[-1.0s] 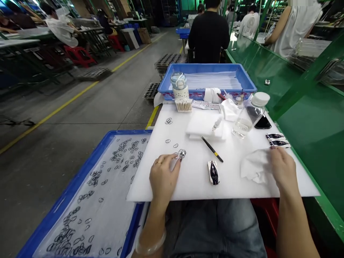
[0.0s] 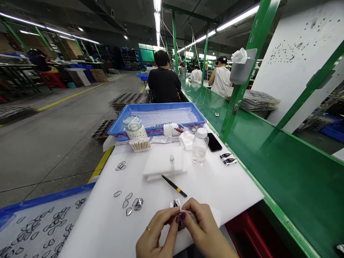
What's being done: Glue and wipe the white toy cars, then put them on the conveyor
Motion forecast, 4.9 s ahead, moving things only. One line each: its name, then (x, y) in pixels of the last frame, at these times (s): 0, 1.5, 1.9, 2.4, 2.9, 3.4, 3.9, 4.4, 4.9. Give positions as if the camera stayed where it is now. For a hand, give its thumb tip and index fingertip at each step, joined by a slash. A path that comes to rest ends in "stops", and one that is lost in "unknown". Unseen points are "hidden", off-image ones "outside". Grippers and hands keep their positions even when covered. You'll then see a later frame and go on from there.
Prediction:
white toy car: (176, 205) (176, 205) (176, 205) (176, 205) (174, 212) (174, 212) (174, 213) (177, 217) (177, 214)
white wiping cloth: (211, 216) (193, 212) (212, 188) (231, 196) (193, 208) (192, 210) (193, 209) (207, 218) (209, 189)
small black-rimmed car window piece: (179, 215) (165, 225) (165, 222) (166, 223) (176, 217) hidden hidden hidden hidden
left hand: (179, 219)/(180, 209) (165, 227)/(167, 220) (164, 225)/(166, 218) (169, 222)/(169, 216) (176, 220)/(178, 212) (172, 219)/(172, 208) (174, 225)/(176, 202) (171, 221)/(176, 207) (172, 217)/(177, 206)
right hand: (179, 213)/(180, 221) (181, 218)/(176, 219) (218, 174)/(218, 181) (234, 174)/(235, 186) (185, 211)/(187, 213) (184, 212)/(186, 211) (187, 210)/(187, 211) (183, 232)/(177, 228) (187, 217)/(185, 208)

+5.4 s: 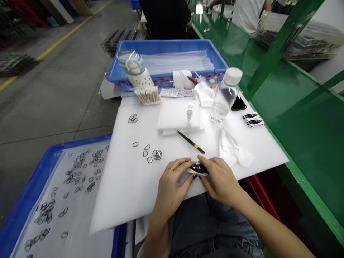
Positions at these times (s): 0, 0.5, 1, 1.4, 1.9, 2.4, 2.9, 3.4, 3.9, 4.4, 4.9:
white toy car: (198, 169) (312, 145) (326, 171) stops
white toy car: (255, 123) (255, 123) (255, 123) (256, 124) (200, 172) (202, 167) (199, 165) stops
glue syringe: (189, 114) (189, 114) (189, 114) (189, 114) (189, 114) (203, 115) (211, 142) (220, 152) (220, 153) (221, 154) (217, 155)
left hand: (192, 171)/(195, 161) (192, 171)/(196, 163) (192, 173)/(195, 166) (194, 174)/(196, 168) (196, 179)/(198, 159) (200, 173)/(201, 160) (200, 168)/(199, 159) stops
right hand: (203, 174)/(196, 156) (296, 134)/(301, 131) (250, 107)/(254, 97) (249, 125)/(265, 112) (198, 147)/(195, 126) (183, 121)/(180, 119) (209, 144)/(200, 154) (244, 132)/(222, 164) (245, 131)/(221, 164) (246, 134)/(223, 164) (253, 136)/(222, 167)

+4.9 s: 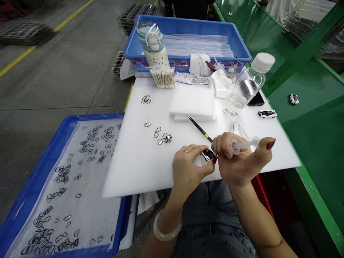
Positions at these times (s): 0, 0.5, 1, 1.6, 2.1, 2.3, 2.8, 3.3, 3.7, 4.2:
glue syringe: (238, 145) (209, 99) stops
white wiping cloth: (238, 130) (238, 130) (250, 147) (259, 151) (256, 151) (264, 156) outside hidden (341, 62) (273, 116)
clear plastic bottle with white cap: (247, 85) (247, 85) (247, 85) (247, 85) (247, 85) (247, 85) (247, 85) (251, 87) (262, 91) (274, 91)
small black-rimmed car window piece: hidden hidden hidden (166, 140) (161, 156) (163, 156) (179, 154) (189, 169) (192, 171) (202, 162)
left hand: (208, 159)/(209, 149) (206, 165)/(208, 149) (168, 151)/(171, 145) (162, 142)/(164, 138) (159, 154)/(163, 154) (160, 156)/(164, 157) (177, 156)/(178, 153) (189, 172)/(191, 168) (194, 174)/(197, 170) (203, 163)/(205, 160)
right hand: (291, 128)/(241, 158) (243, 110)/(236, 112) (255, 126)/(251, 128) (260, 127)/(261, 139) (269, 138)/(267, 149) (278, 140)/(280, 155) outside/(333, 106) (288, 38)/(278, 43) (302, 69)/(299, 69) (287, 86)/(278, 86)

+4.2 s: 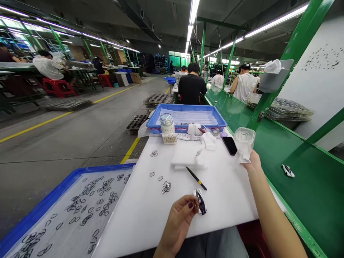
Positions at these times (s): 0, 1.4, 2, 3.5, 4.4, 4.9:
white wiping cloth: (243, 162) (220, 214) (222, 202) (211, 199) (213, 198) (210, 205)
clear plastic bottle with white cap: (244, 143) (223, 148) stops
small black-rimmed car window piece: (194, 202) hidden (196, 208) (201, 203) hidden hidden
left hand: (195, 202)/(197, 201) (222, 202)/(224, 200) (196, 206)/(198, 204) (202, 205)/(205, 199) (201, 210)/(205, 193) (198, 204)/(201, 196)
right hand: (249, 141)/(245, 141) (228, 185)/(226, 194) (219, 201)/(218, 206) (207, 199)/(205, 200) (212, 201)/(209, 201) (210, 206)/(206, 204)

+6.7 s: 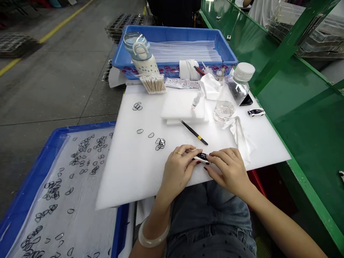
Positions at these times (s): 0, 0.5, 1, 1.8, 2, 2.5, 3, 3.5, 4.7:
white toy car: (202, 157) (287, 143) (330, 193) hidden hidden hidden hidden hidden hidden
white toy car: (341, 176) (341, 176) outside (199, 169) (199, 167) (206, 161) (205, 160) stops
glue syringe: (197, 100) (197, 100) (197, 100) (197, 100) (199, 106) (219, 126) (230, 131) (240, 142) (238, 143)
left hand: (196, 157)/(203, 150) (195, 162)/(198, 149) (198, 164)/(201, 153) (194, 176)/(199, 161) (198, 175)/(199, 157) (206, 167)/(206, 154) (206, 167)/(206, 154) (205, 164)/(205, 154) (204, 163)/(205, 154)
right hand: (208, 164)/(207, 159) (283, 152)/(291, 138) outside (200, 115)/(202, 102) (191, 105)/(192, 109) (212, 129)/(215, 132) (213, 128)/(217, 141) (281, 124)/(236, 156) (264, 129)/(233, 156)

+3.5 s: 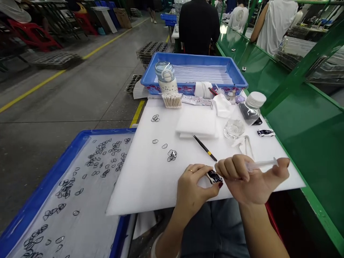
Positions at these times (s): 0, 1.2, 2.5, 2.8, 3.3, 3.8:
white toy car: (214, 176) (214, 175) (213, 184) (211, 174) (211, 169) (211, 169)
glue syringe: (254, 166) (251, 165) (210, 120) (210, 124) stops
white wiping cloth: (245, 146) (245, 146) (245, 146) (255, 171) (240, 194) (234, 183)
left hand: (214, 181)/(215, 171) (213, 180)/(215, 170) (212, 191)/(215, 173) (209, 182)/(214, 165) (238, 176)/(227, 192) (194, 157)/(194, 161)
right hand: (295, 154)/(249, 179) (277, 156)/(245, 177) (219, 112)/(208, 119) (253, 137)/(253, 141) (246, 168)/(243, 181) (261, 169)/(250, 169)

